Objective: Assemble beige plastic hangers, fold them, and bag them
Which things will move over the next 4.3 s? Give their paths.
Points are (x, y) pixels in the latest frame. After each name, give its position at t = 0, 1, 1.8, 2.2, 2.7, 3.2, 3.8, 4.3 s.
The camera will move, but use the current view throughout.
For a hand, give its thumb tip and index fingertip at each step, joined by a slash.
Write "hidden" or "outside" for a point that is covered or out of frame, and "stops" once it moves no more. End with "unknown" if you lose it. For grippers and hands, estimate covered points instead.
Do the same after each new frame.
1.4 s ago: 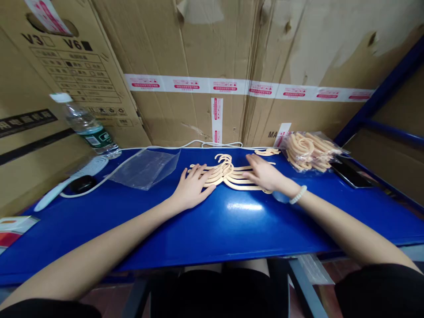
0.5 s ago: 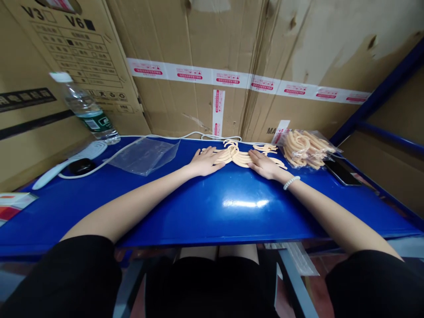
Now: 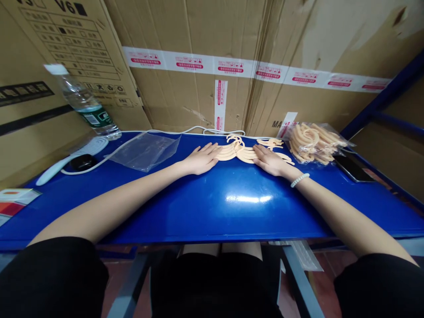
beige hanger end piece: hidden (264, 142) (269, 142) (269, 143) (268, 142) (213, 160) (189, 144) (187, 144)
left hand: (218, 158)/(221, 147) (219, 170)/(224, 171) (220, 173)/(224, 173) (219, 172)/(222, 174) (226, 183)/(233, 185) (225, 162)/(220, 167) (205, 147)/(201, 147) (203, 149)/(200, 150)
right hand: (252, 159)/(251, 147) (269, 146)/(262, 140) (282, 149)/(275, 144) (282, 148)/(274, 142) (278, 140)/(271, 140) (235, 176)/(227, 167) (242, 172)/(238, 152) (249, 160)/(251, 162)

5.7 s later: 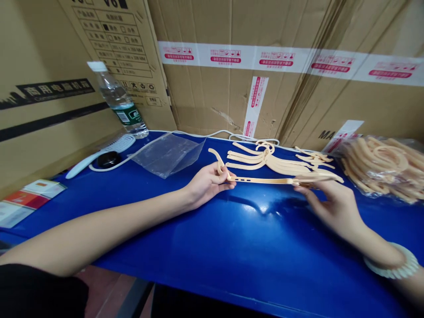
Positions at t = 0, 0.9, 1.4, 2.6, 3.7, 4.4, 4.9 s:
beige plastic hanger: (293, 181) (289, 169) (277, 177) (270, 181) stops
beige hanger end piece: (220, 163) (209, 164) (213, 186) (216, 175) (212, 179) stops
left hand: (233, 176)/(225, 174) (227, 171)/(221, 170) (254, 243)/(262, 227) (249, 227)/(254, 199) (253, 250)/(265, 215) (253, 242)/(264, 214) (249, 231)/(261, 216)
right hand: (300, 186)/(294, 186) (294, 188)/(294, 182) (291, 193)/(289, 191) (329, 196)/(325, 190) (297, 211)/(288, 201) (286, 214)/(278, 208) (300, 191)/(292, 186)

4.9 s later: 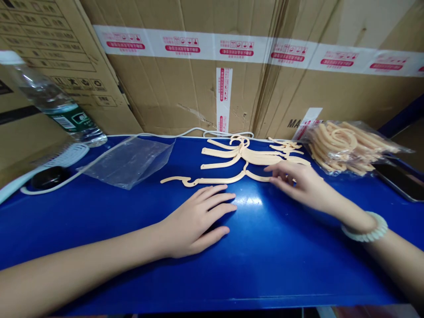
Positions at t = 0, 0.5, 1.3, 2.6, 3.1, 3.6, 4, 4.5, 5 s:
beige plastic hanger: (240, 156) (240, 156) (240, 156) (265, 160) (265, 179) (265, 180) (258, 186) (255, 175) (261, 159)
beige hanger end piece: (283, 142) (283, 142) (246, 157) (173, 167) (182, 170) (178, 172) (169, 173) (162, 176) (178, 181)
left hand: (226, 228)/(238, 210) (227, 225)/(237, 209) (223, 202)/(230, 189) (197, 177)/(188, 177) (200, 182)/(193, 182) (198, 184)/(190, 188) (196, 190)/(184, 189) (196, 183)/(182, 184) (216, 229)/(223, 221)
right hand: (272, 179)/(266, 174) (294, 139)/(291, 141) (247, 156)/(251, 157) (281, 180)/(277, 177) (279, 186)/(275, 184) (276, 187)/(271, 185) (272, 194)/(266, 193) (270, 195)/(267, 193) (274, 183)/(274, 181)

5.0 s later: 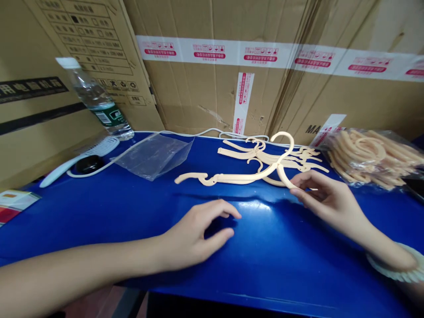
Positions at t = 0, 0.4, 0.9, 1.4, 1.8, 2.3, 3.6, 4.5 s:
beige plastic hanger: (277, 164) (263, 181) stops
left hand: (232, 227)/(239, 221) (232, 237)/(241, 217) (231, 232)/(239, 211) (231, 230)/(239, 209) (230, 228)/(237, 207) (230, 227)/(238, 207) (225, 222)/(240, 212) (226, 222)/(240, 212)
right hand: (291, 189)/(290, 187) (285, 192)/(283, 194) (286, 189)/(282, 187) (302, 191)/(293, 183) (303, 185)/(297, 184) (303, 185)/(298, 183) (307, 182)/(303, 181) (292, 222)/(308, 225)

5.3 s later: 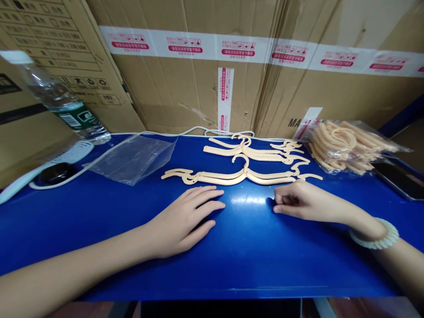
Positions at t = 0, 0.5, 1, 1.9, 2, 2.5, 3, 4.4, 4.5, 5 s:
beige plastic hanger: (242, 150) (242, 150) (242, 150) (242, 150) (242, 150) (242, 150) (243, 150) (265, 171) (265, 174) (260, 178)
beige hanger end piece: hidden hidden (295, 146) (284, 145) (286, 145) (199, 209) (166, 186) (174, 170) stops
left hand: (211, 220)/(225, 209) (212, 221)/(225, 209) (222, 218)/(226, 215) (221, 217)/(226, 216) (221, 218)/(227, 217) (227, 207)/(222, 207) (213, 183)/(205, 185) (201, 178)/(192, 182) (203, 180)/(193, 184) (200, 183)/(189, 182)
right hand: (272, 210)/(289, 211) (276, 194)/(282, 195) unknown

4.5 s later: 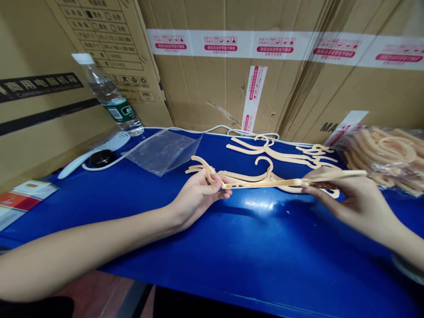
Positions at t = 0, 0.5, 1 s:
beige plastic hanger: (297, 183) (291, 187) (288, 189)
right hand: (308, 187)/(302, 185) (307, 194)/(304, 195) (308, 196)/(305, 200)

